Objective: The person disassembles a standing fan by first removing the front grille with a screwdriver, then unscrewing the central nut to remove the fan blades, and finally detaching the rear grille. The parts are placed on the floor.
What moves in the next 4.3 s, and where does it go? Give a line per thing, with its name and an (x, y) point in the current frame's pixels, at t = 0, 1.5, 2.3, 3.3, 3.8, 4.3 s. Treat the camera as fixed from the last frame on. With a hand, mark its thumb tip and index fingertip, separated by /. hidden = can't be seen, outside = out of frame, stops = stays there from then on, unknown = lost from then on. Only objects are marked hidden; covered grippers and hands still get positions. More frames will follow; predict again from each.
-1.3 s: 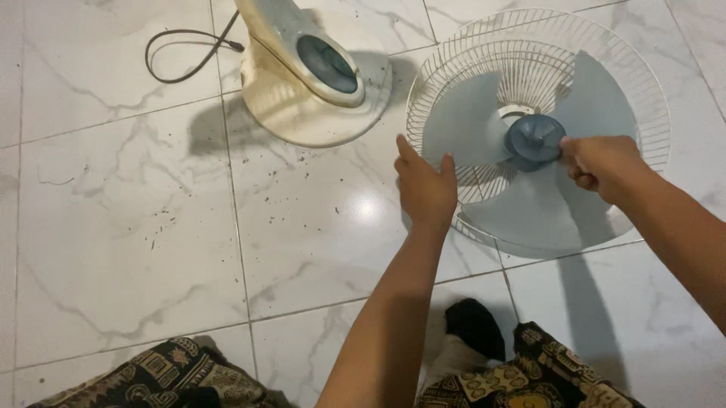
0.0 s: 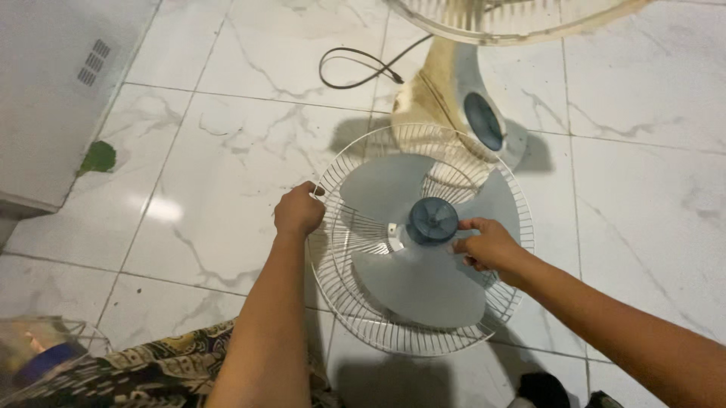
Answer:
white wire front fan grille: (420, 238) (311, 109) stops
grey-blue three-blade fan propeller: (432, 221) outside stops
left hand: (313, 209)/(320, 194) (328, 118)/(317, 72) outside outside outside outside
right hand: (453, 248)/(454, 230) (322, 114)/(298, 56) outside outside outside outside

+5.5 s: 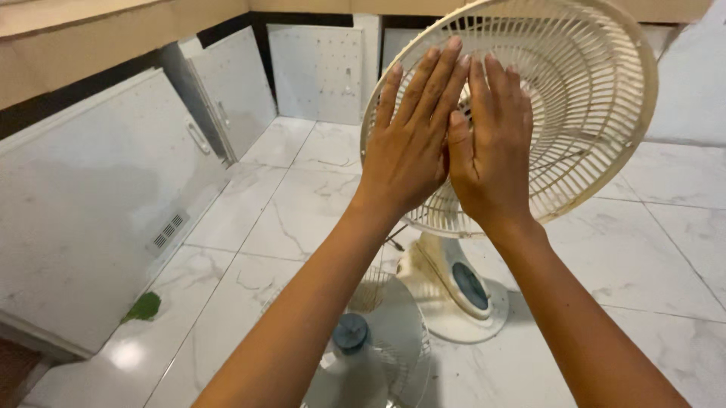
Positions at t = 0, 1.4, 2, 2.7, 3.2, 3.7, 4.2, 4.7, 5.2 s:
grey-blue three-blade fan propeller: (351, 333) (333, 340) (340, 341) (356, 292) (471, 235) (620, 106) (549, 152) (536, 143) (525, 137)
small white plastic nut: hidden (312, 295) (314, 308) (316, 324) (316, 324) hidden hidden hidden hidden
left hand: (458, 117)/(466, 56) (308, 316)/(319, 297) (302, 326)/(308, 317) (326, 265)/(335, 293) (387, 204)/(381, 250) (518, 113)/(535, 139) (433, 129)/(470, 139) (443, 137)/(441, 137) (441, 138)/(403, 102)
right hand: (457, 117)/(476, 66) (339, 365)/(327, 318) (344, 358)/(329, 331) (406, 264)/(397, 248) (509, 213)/(497, 169) (563, 157)/(629, 69) (486, 177)/(553, 139) (488, 155)/(555, 132) (471, 150)/(538, 125)

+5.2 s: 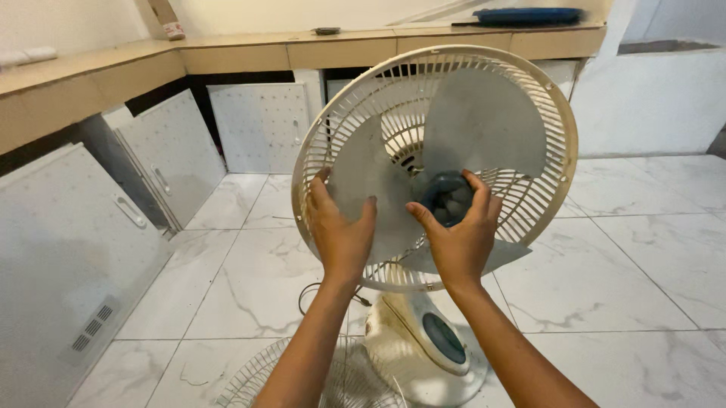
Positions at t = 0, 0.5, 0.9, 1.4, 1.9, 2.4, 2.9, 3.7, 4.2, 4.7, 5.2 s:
grey-blue three-blade fan propeller: (447, 201) (432, 206) (433, 210) (431, 213) (430, 207) (421, 194) (425, 192) (431, 197) (429, 199) (427, 204) (426, 205)
left hand: (372, 198)/(326, 166) (418, 204)/(390, 172) (422, 202)/(390, 169) (418, 209)/(390, 178) (418, 203)/(390, 168) (360, 173)/(344, 157) (299, 187)/(292, 184) (291, 191)/(297, 187) (374, 173)/(360, 157) (403, 187)/(398, 189) (402, 193)/(399, 195)
right hand: (405, 207)/(467, 174) (405, 214)/(450, 177) (409, 217)/(451, 176) (402, 227)/(447, 185) (401, 219)/(446, 179) (392, 208)/(438, 166) (397, 207)/(442, 166) (403, 214)/(444, 170) (399, 214)/(444, 170) (422, 221)/(445, 196) (419, 222)/(428, 207)

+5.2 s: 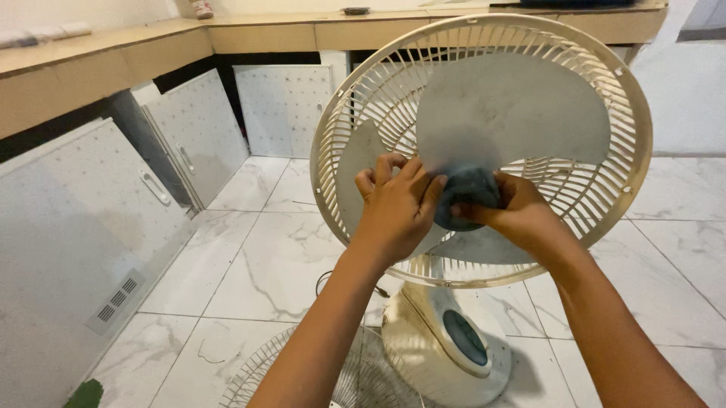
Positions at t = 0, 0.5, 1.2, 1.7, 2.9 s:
left hand: (443, 183)/(438, 186) (445, 190)/(445, 180) (447, 189)/(445, 183) (444, 179)/(443, 172) (444, 200)/(441, 157)
right hand: (457, 216)/(466, 200) (465, 221)/(472, 203) (460, 221)/(470, 198) (459, 208)/(474, 184) (466, 201)/(481, 174)

